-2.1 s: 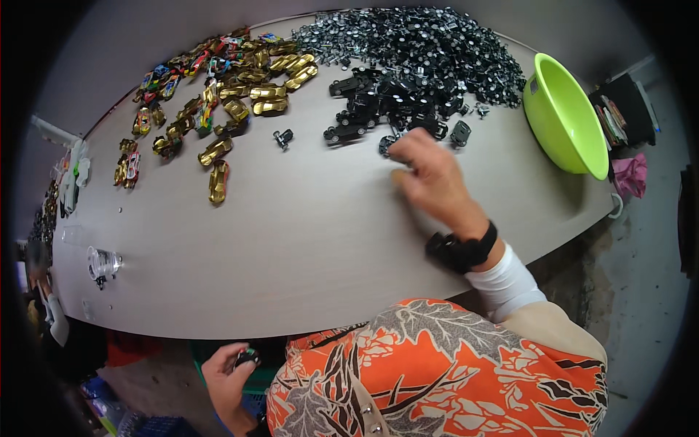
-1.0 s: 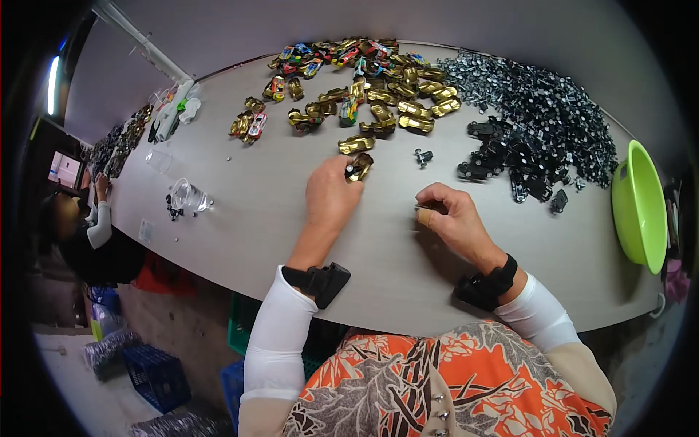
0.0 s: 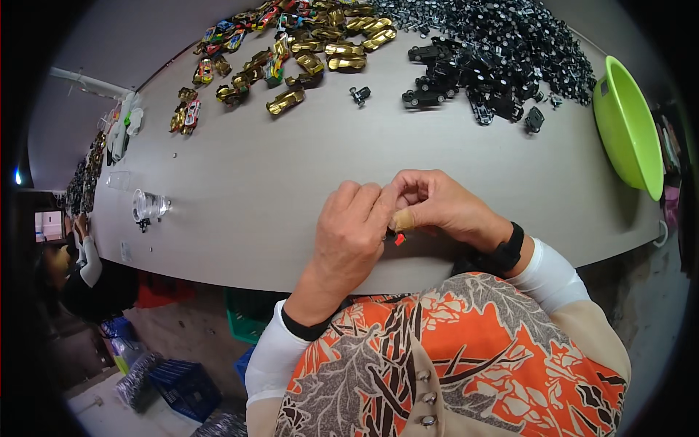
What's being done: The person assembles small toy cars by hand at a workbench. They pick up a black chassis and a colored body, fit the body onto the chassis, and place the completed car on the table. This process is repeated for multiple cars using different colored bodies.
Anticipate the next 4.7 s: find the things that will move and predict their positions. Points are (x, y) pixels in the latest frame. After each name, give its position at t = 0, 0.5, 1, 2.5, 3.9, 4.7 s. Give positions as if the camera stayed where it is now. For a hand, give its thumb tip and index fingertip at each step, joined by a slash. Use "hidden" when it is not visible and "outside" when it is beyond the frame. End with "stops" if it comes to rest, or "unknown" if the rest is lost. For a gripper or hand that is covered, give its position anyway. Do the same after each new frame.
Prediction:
black toy car chassis: (390, 233) (362, 207) (376, 210) (381, 213) (386, 229) (372, 221)
gold, yellow and red car body: (399, 236) (412, 181) (386, 197) (384, 200) (394, 219) (398, 223)
small metal hand tool: hidden hidden hidden (407, 210) (409, 228) (408, 208)
left hand: (373, 217)/(394, 189) (357, 200)/(361, 181) (370, 204)/(369, 195) (385, 223)/(380, 181) (397, 239)/(396, 225) (373, 223)/(373, 197)
right hand: (392, 224)/(396, 205) (424, 194)/(416, 178) (398, 210)/(397, 196) (401, 222)/(387, 195) (422, 231)/(414, 226) (410, 213)/(405, 207)

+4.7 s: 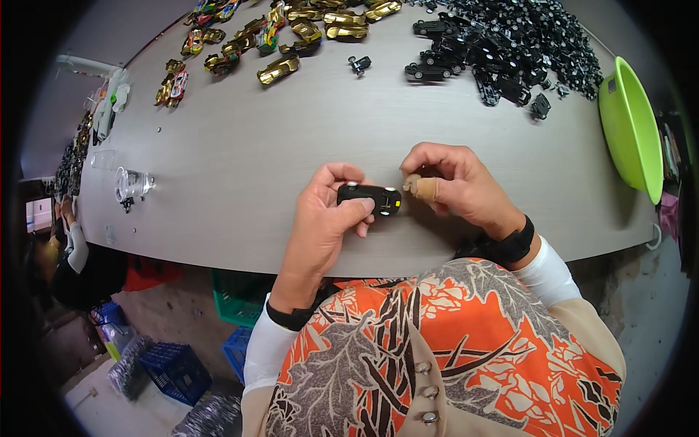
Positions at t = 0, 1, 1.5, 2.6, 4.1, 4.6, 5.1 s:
black toy car chassis: (368, 199) (380, 217) (269, 298) hidden hidden hidden hidden
gold, yellow and red car body: (395, 202) (378, 211) (261, 299) hidden hidden hidden hidden
black toy car chassis: (427, 72) (427, 72) (415, 70) (415, 148) (410, 153) (397, 150) (396, 143)
gold and multicolored purple car body: (278, 71) (278, 71) (278, 71) (344, 137) (422, 143) (422, 148) (427, 151)
small metal hand tool: (407, 187) (399, 214) hidden hidden (435, 152) (436, 167) (440, 162)
left hand: (369, 201)/(369, 173) (387, 221)/(390, 211) (281, 301)/(279, 286) (344, 149)/(339, 117) (412, 168)/(400, 137) (403, 170)/(402, 135) (403, 165)/(405, 132)
right hand: (410, 192)/(404, 185) (398, 215)/(396, 209) (429, 108)/(416, 96) (431, 151)/(425, 133) (434, 159)/(429, 139) (427, 176)/(426, 146) (442, 169)/(431, 143)

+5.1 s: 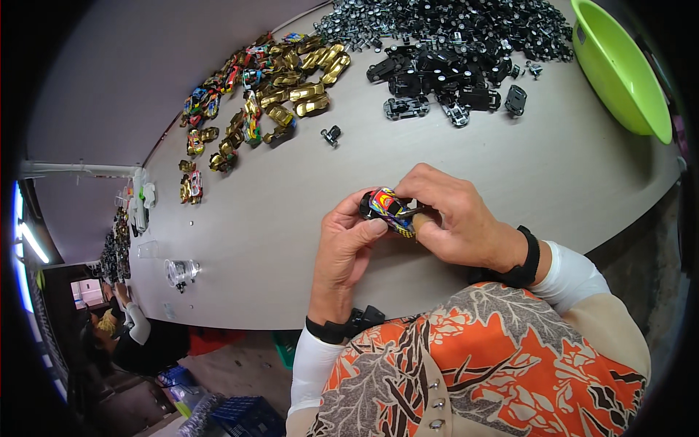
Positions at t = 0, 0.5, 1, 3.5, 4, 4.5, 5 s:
black toy car chassis: (370, 208) (382, 182) (384, 185) (394, 227) (391, 216) (383, 214) (394, 222)
gold and multicolored purple car body: (392, 211) (420, 164) (406, 175) (392, 218) (386, 209) (383, 240) (388, 217)
small metal hand tool: (415, 211) (443, 165) (432, 179) (416, 224) (415, 212) (420, 202) (415, 223)
left hand: (384, 223)/(383, 189) (376, 186)/(382, 161) (379, 188)/(381, 159) (415, 244)/(408, 222) (399, 224)/(399, 207) (387, 210)/(393, 192) (407, 228)/(409, 214)
right hand: (420, 216)/(400, 197) (424, 177)/(417, 147) (418, 189)/(414, 157) (421, 224)/(415, 219) (417, 214)/(409, 208) (429, 199)/(424, 194) (417, 223)/(412, 213)

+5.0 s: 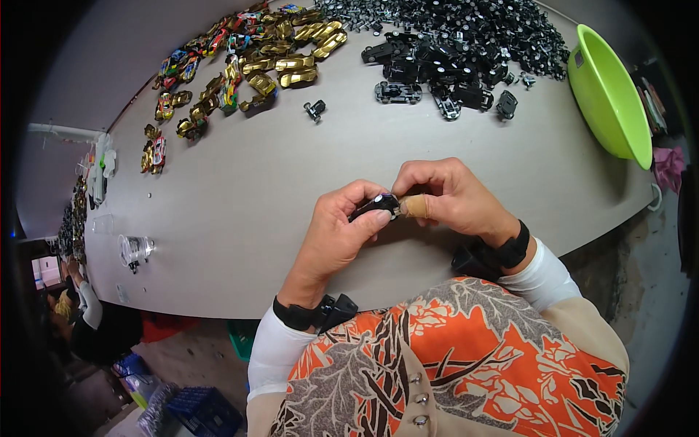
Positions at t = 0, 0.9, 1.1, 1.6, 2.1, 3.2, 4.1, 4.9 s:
black toy car chassis: (375, 208) (378, 215) (378, 216) (336, 269) hidden hidden hidden hidden
gold and multicolored purple car body: (372, 200) (374, 208) (373, 210) (334, 263) hidden hidden hidden hidden
black toy car chassis: (447, 105) (447, 105) (447, 105) (447, 105) (436, 112) (302, 161) (338, 170) (354, 180)
gold and yellow car body: (298, 79) (298, 79) (298, 79) (298, 79) (298, 79) (325, 112) (387, 150) (362, 169)
small metal hand tool: (399, 210) (407, 208) (401, 214) (381, 229) hidden hidden hidden (380, 176)
left hand: (389, 215)/(390, 201) (390, 221)/(393, 211) (390, 221)/(391, 215) (344, 275)/(343, 263) (264, 336)/(256, 319) (292, 161)/(307, 136) (337, 172)/(346, 143) (357, 187)/(356, 152)
right hand: (401, 209)/(396, 200) (412, 209)/(409, 207) (403, 216)/(405, 214) (395, 223)/(381, 216) (441, 129)/(437, 120) (347, 111)/(345, 102) (387, 157)/(388, 139) (381, 188)/(376, 165)

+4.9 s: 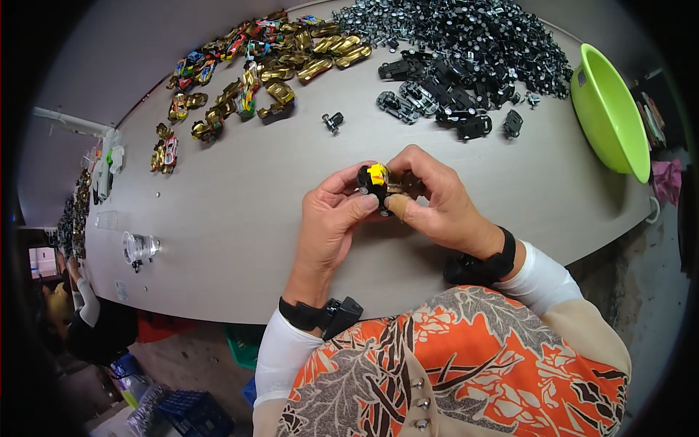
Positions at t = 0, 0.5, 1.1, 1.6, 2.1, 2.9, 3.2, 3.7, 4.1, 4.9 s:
black toy car chassis: (372, 190) (379, 195) (388, 200) (385, 208) (386, 216) (369, 207) (390, 214) (384, 230) (313, 319) hidden
gold and yellow car body: (381, 180) (384, 185) (395, 190) (396, 195) (391, 207) (373, 232) (396, 204) (384, 222) (314, 311) hidden
black toy car chassis: (452, 117) (452, 117) (452, 117) (452, 117) (452, 117) (452, 117) (452, 117) (452, 117) (452, 117) (400, 208)
small metal hand tool: (396, 188) (403, 195) (408, 199) (412, 202) (403, 215) (410, 197) (413, 208) (400, 227) (435, 180) hidden
left hand: (374, 198)/(373, 164) (383, 208)/(380, 168) (397, 216)/(392, 172) (400, 221)/(399, 210) (400, 225)/(399, 219) (376, 196)/(376, 182) (397, 221)/(400, 210) (393, 239)/(393, 228) (319, 325)/(324, 307) (377, 232)/(384, 193)
right hand: (397, 199)/(393, 177) (400, 206)/(384, 179) (400, 199)/(398, 185) (418, 201)/(414, 201) (409, 216)/(402, 209) (415, 204)/(414, 204) (423, 210)/(417, 208) (405, 229)/(399, 224) (439, 187)/(429, 176) (394, 206)/(387, 193)

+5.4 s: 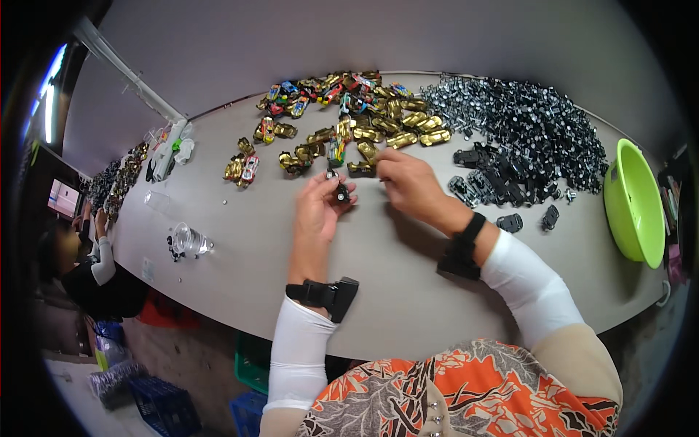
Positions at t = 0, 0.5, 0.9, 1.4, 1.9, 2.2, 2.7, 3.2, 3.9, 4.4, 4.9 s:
black toy car chassis: (340, 189) (378, 220) (417, 242) (426, 248) (428, 249) (431, 251) (436, 261) (438, 264) (438, 272) (433, 280) (429, 262)
gold and blue car body: (363, 168) (396, 218) (435, 229) (458, 247) (461, 247) (459, 248) (449, 251) (448, 254) (451, 265) (440, 273) (453, 270)
small metal hand tool: hidden hidden hidden hidden (476, 257) (473, 258) (466, 263) (463, 266) (468, 265) (453, 281) (468, 263)
left hand: (337, 183)/(339, 176) (372, 216)/(379, 199) (420, 241)/(424, 220) (429, 249)/(432, 226) (432, 252)/(434, 227) (434, 253)/(434, 229) (443, 262)/(443, 236) (445, 268)/(450, 243) (449, 281)/(451, 270) (449, 290)/(447, 284) (436, 260)/(432, 245)
right hand: (394, 182)/(390, 180) (410, 223)/(414, 217) (438, 246)/(445, 234) (463, 259)/(470, 230) (461, 261)/(472, 231) (459, 262)/(467, 235) (456, 267)/(461, 241) (453, 272)/(451, 251) (473, 270)/(470, 268) (461, 282)/(460, 279) (471, 267)/(470, 259)

